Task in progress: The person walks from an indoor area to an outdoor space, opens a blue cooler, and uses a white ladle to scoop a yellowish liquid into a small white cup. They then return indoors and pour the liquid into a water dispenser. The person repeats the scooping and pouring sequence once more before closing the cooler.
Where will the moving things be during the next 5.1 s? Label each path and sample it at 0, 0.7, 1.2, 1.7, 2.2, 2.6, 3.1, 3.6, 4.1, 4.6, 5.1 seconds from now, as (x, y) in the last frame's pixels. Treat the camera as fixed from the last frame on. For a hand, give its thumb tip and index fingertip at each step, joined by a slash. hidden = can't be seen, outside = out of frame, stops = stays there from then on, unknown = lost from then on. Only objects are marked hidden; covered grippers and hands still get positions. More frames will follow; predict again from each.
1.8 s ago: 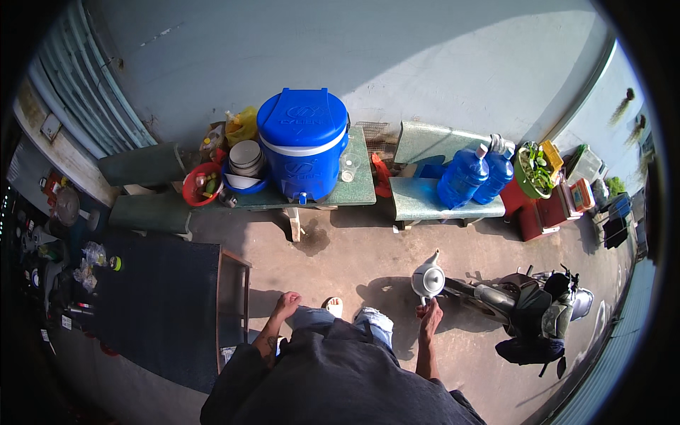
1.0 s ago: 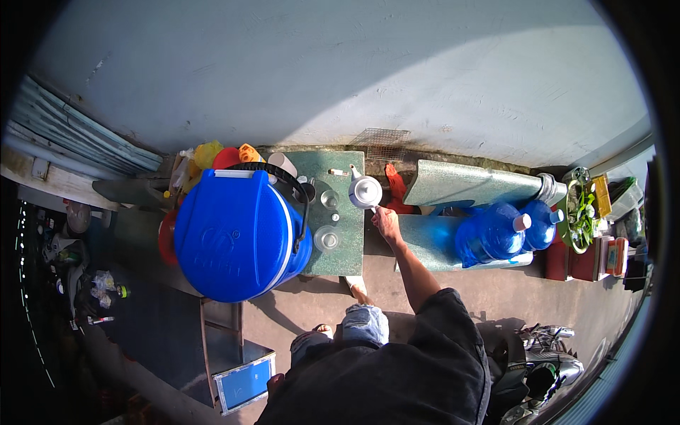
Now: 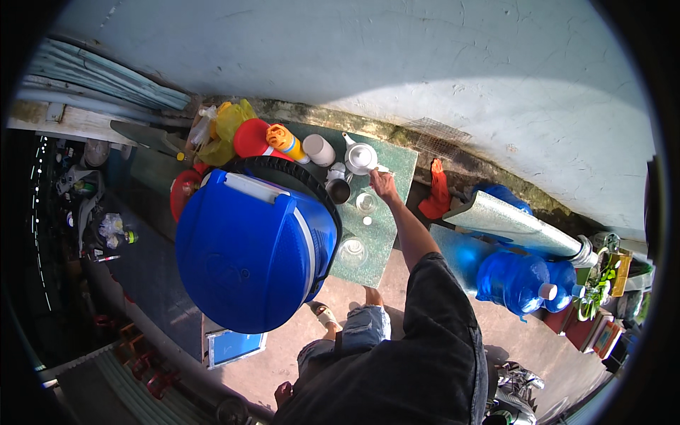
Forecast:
stainless steel mug: (338, 191) (335, 190) (391, 230) (401, 310) (213, 339) (233, 246) (239, 247) stops
stainless steel mug: (208, 228) (208, 228) (208, 228) (208, 228) (208, 228) (208, 228) (214, 225) (207, 263) (145, 253) (185, 242) (195, 239)
left hand: (290, 380)/(291, 390) (290, 376)/(291, 375) (297, 366)/(298, 364) (279, 354)/(281, 351) (277, 363)/(280, 360) (244, 294)/(245, 292) (235, 225)/(233, 227) (218, 267)/(217, 271) (145, 251)/(157, 255) (197, 254)/(191, 232) (192, 313)/(191, 309)
right hand: (371, 174)/(368, 175) (343, 204)/(331, 170) (402, 225)/(416, 203) (416, 297)/(397, 307) (232, 339)/(213, 318) (236, 241)/(278, 205) (272, 295)/(314, 293) (260, 291)/(286, 305) (294, 318)/(341, 326) (292, 315)/(332, 313) (171, 321)/(180, 328)

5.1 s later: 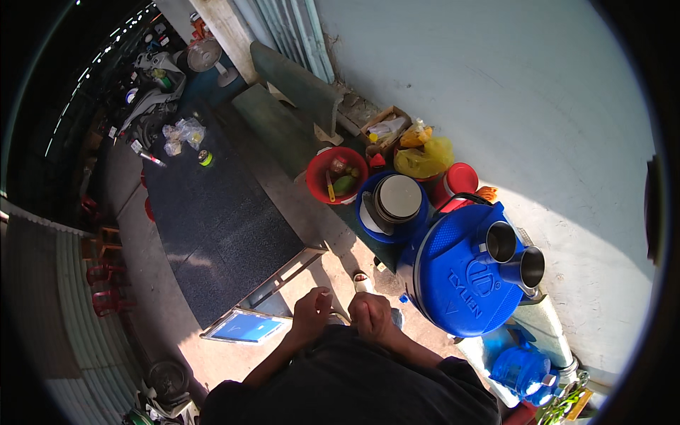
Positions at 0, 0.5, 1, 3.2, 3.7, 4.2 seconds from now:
left hand: (331, 296)/(327, 291) (275, 401)/(262, 366) outside (121, 301)/(123, 305) (104, 252)/(106, 255) (100, 214)/(102, 216)
right hand: (355, 303)/(354, 314) (270, 377)/(265, 385) outside (106, 234)/(110, 234) (134, 235)/(138, 235) (121, 204)/(122, 202)

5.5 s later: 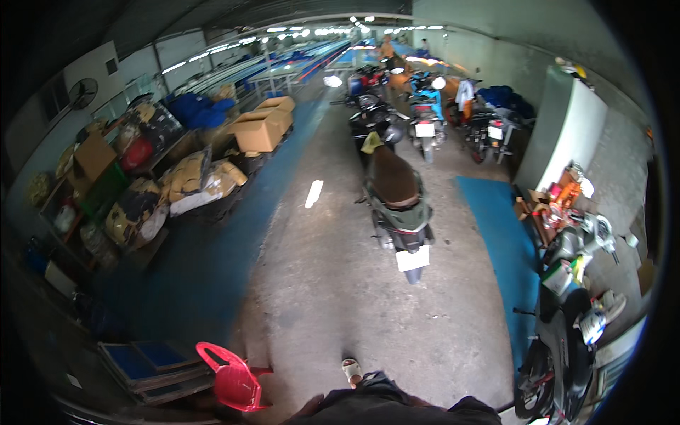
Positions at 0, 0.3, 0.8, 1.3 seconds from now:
left hand: (329, 395)/(323, 389) (287, 342)/(300, 342) (278, 258)/(279, 261) (270, 204)/(269, 209)
right hand: (399, 366)/(394, 374) (362, 309)/(361, 318) (331, 238)/(330, 252) (342, 194)/(347, 201)

